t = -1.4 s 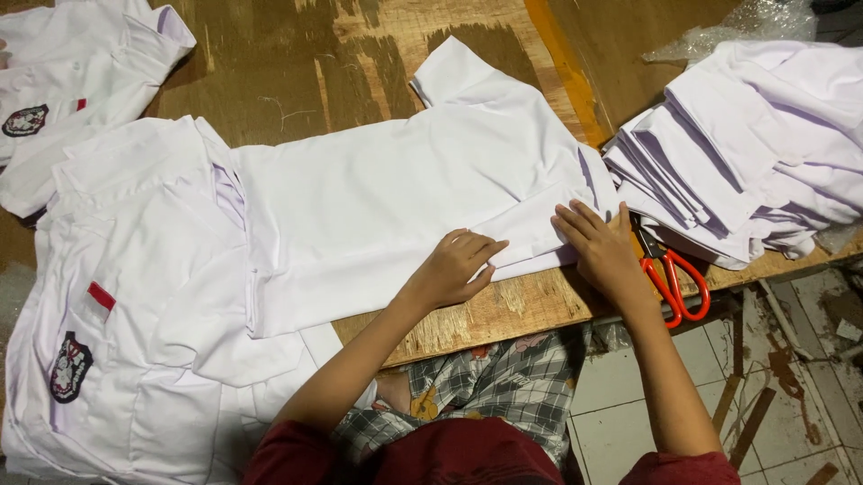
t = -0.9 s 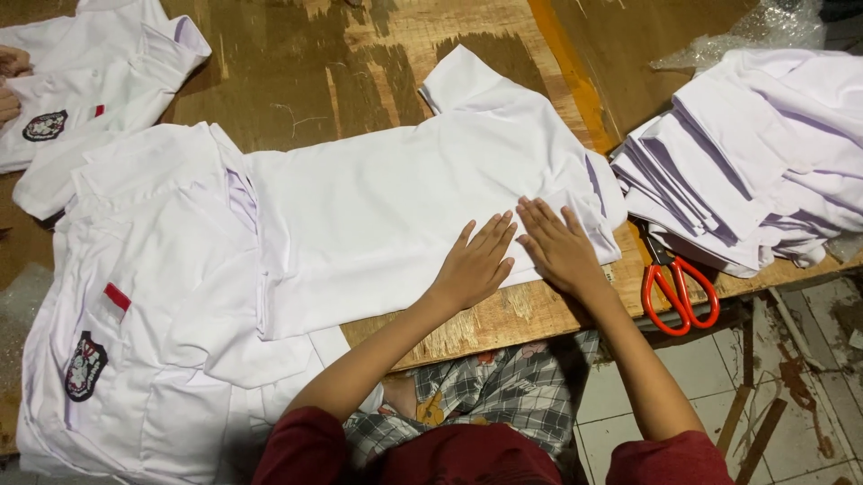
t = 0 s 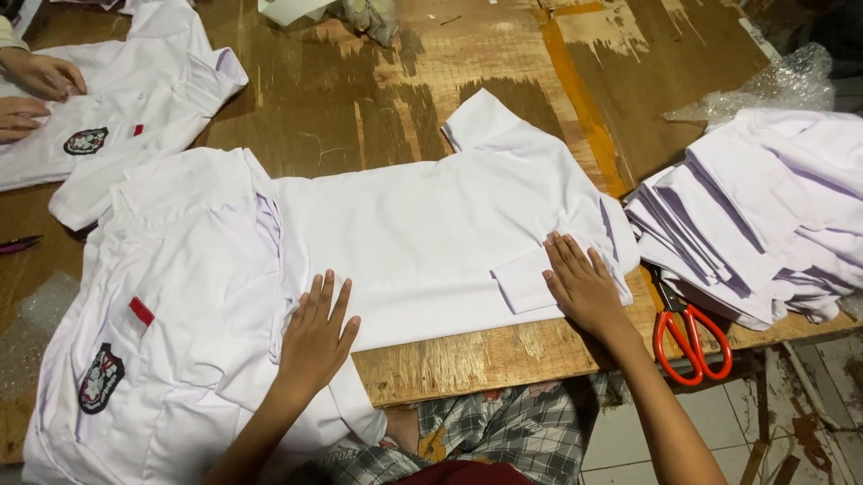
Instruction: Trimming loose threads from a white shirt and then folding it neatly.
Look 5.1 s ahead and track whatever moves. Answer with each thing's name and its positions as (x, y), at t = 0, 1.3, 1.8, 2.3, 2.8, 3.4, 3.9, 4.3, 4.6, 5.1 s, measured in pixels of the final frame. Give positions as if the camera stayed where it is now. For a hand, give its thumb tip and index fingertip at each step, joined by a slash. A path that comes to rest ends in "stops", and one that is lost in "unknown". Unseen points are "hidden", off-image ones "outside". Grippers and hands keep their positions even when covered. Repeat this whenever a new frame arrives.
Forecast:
white short-sleeved shirt: (452, 242) (449, 244) (450, 246) (448, 250) (451, 250) (449, 248) (456, 258) (456, 263) stops
left hand: (357, 317)/(350, 282) (359, 295)/(342, 296) (404, 302)/(408, 269) (372, 188)/(371, 175) (343, 175)/(332, 178) (343, 187)/(329, 188) (326, 218)/(328, 215) (320, 249)/(333, 238) (327, 262)/(338, 241) (372, 222)/(373, 220)
right hand: (544, 274)/(544, 244) (512, 262)/(511, 233) (477, 276)/(476, 243) (513, 155)/(514, 142) (523, 137)/(538, 137) (526, 131)/(534, 134) (573, 161)/(579, 152) (571, 216)/(585, 208) (561, 225)/(574, 218) (537, 205)/(544, 183)

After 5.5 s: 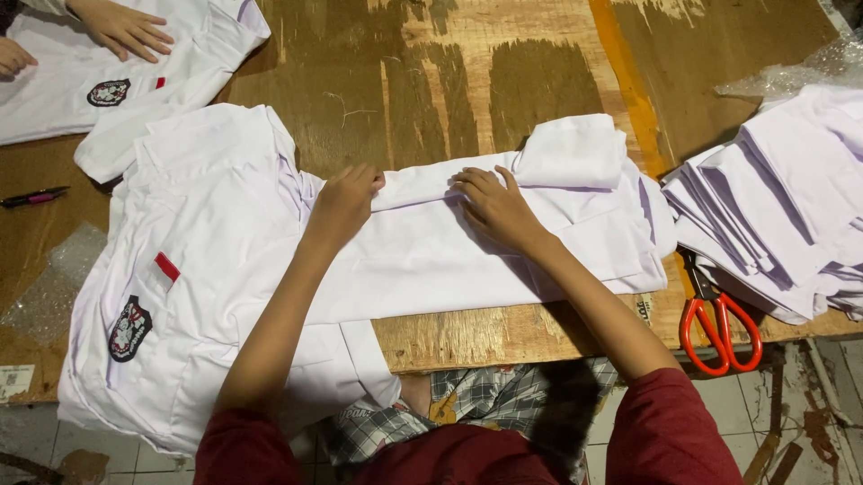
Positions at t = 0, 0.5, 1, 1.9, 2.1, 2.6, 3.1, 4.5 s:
left hand: (381, 186)/(375, 188) (375, 152)/(379, 120) (410, 202)/(411, 173) (285, 219)/(288, 216) (308, 211)/(307, 203) (308, 196)/(308, 197) (302, 195)/(296, 203) (371, 207)/(362, 180)
right hand: (462, 207)/(452, 189) (448, 216)/(441, 198) (470, 203)/(470, 175) (536, 212)/(538, 197) (523, 206)/(525, 186) (438, 220)/(429, 198) (441, 221)/(434, 203) (481, 192)/(481, 161)

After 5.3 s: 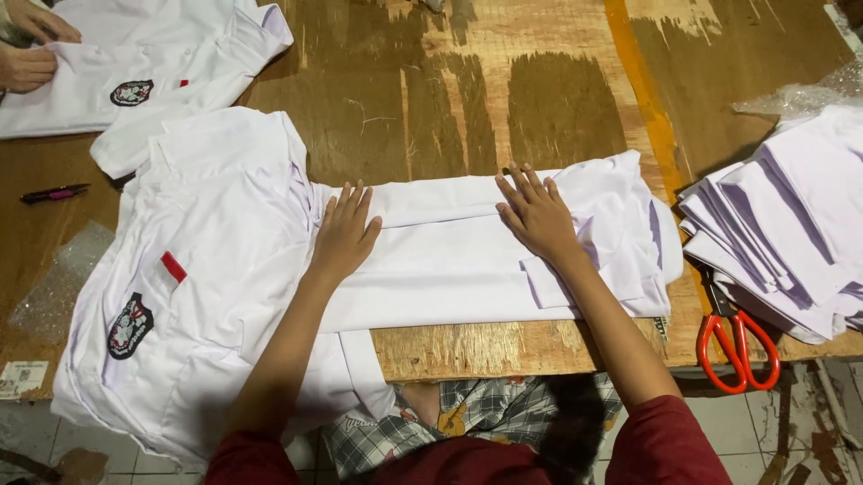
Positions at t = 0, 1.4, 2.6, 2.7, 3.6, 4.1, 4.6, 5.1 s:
left hand: (379, 218)/(372, 191) (529, 176)/(519, 174) (558, 214)/(565, 198) (580, 240)/(581, 219) (556, 263)/(554, 250) (541, 262)/(554, 253) (564, 222)/(584, 199) (566, 240)/(569, 203)
right hand: (499, 206)/(496, 178) (636, 154)/(648, 168) (622, 191)/(612, 181) (616, 227)/(618, 205) (612, 289)/(611, 272) (617, 286)/(613, 275) (584, 239)/(580, 221) (605, 245)/(610, 221)

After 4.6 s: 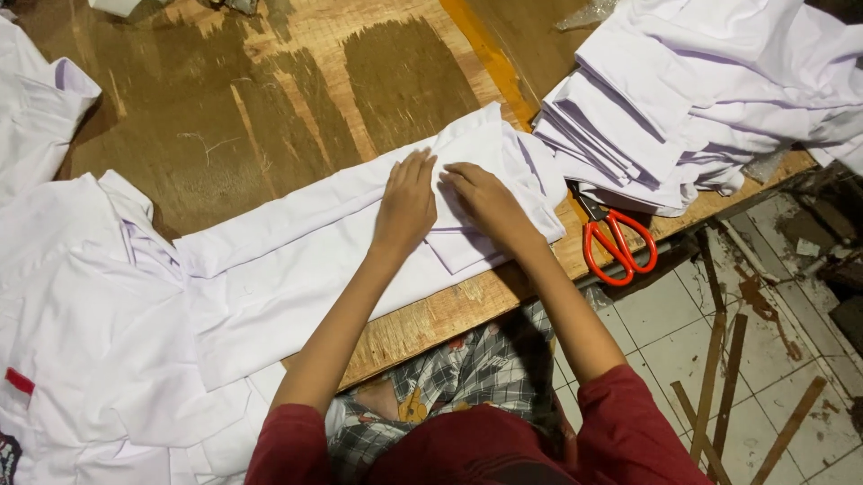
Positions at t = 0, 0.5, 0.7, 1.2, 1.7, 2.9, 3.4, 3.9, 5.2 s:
left hand: (426, 186)/(436, 158) (440, 201)/(432, 165) (454, 183)/(448, 149) (461, 180)/(451, 150) (448, 184)/(448, 155) (409, 205)/(414, 193) (409, 217)/(426, 199) (407, 192)/(411, 187) (411, 168)/(395, 152)
right hand: (453, 195)/(445, 179) (475, 194)/(475, 169) (479, 176)/(472, 148) (481, 170)/(489, 149) (465, 180)/(463, 155) (504, 196)/(495, 195) (507, 224)/(488, 208) (501, 192)/(496, 173) (481, 136)/(486, 131)

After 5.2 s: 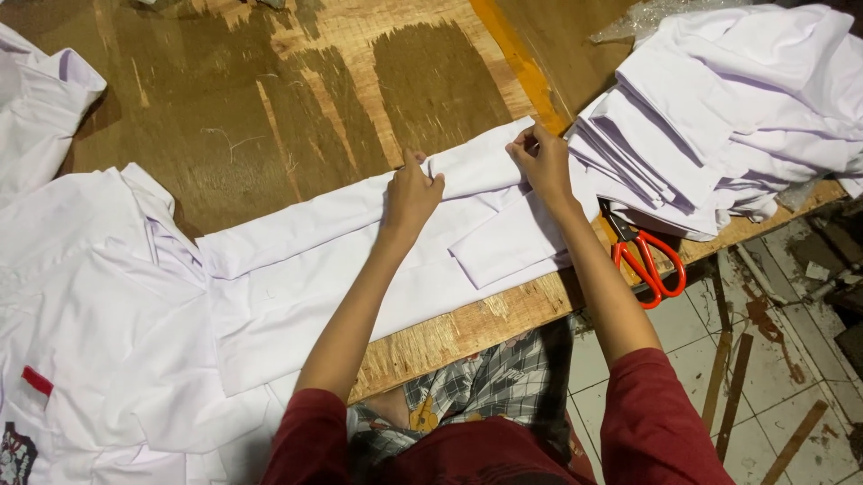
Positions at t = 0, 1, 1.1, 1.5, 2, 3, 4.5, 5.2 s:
left hand: (439, 179)/(423, 162) (465, 192)/(464, 160) (462, 192)/(461, 162) (399, 209)/(397, 177) (271, 306)/(267, 294) (237, 209)/(240, 197) (254, 277)/(259, 266) (337, 228)/(345, 210)
right hand: (510, 149)/(516, 143) (470, 180)/(468, 157) (470, 180)/(468, 158) (435, 195)/(435, 165) (430, 196)/(431, 166) (291, 271)/(271, 258) (455, 180)/(439, 169) (447, 209)/(440, 186)

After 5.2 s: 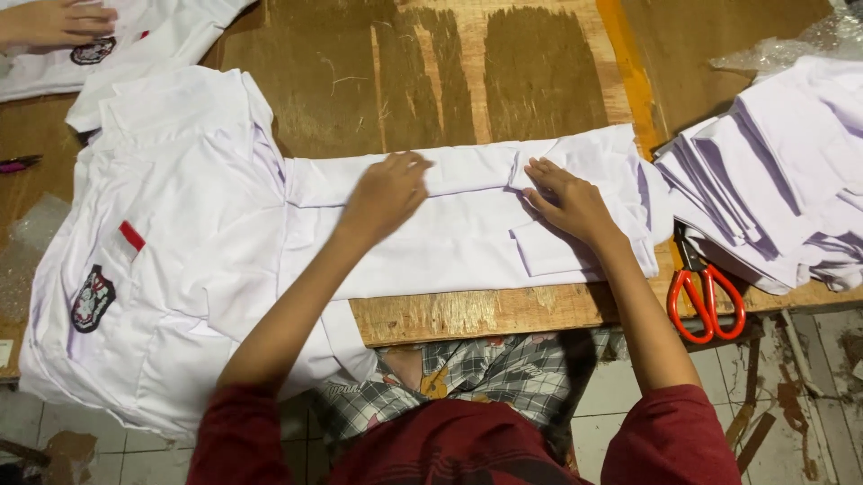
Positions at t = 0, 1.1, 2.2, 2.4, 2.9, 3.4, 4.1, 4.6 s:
left hand: (419, 183)/(430, 169) (547, 170)/(565, 151) (600, 149)/(594, 139) (605, 147)/(600, 136) (614, 147)/(616, 132) (609, 176)/(616, 155) (610, 206)/(601, 202) (618, 181)/(625, 159)
right hand: (528, 192)/(526, 170) (620, 138)/(615, 129) (625, 135)/(626, 132) (656, 111)/(664, 104) (631, 131)/(643, 119) (635, 150)/(623, 136) (642, 271)/(649, 270) (579, 229)/(599, 204)

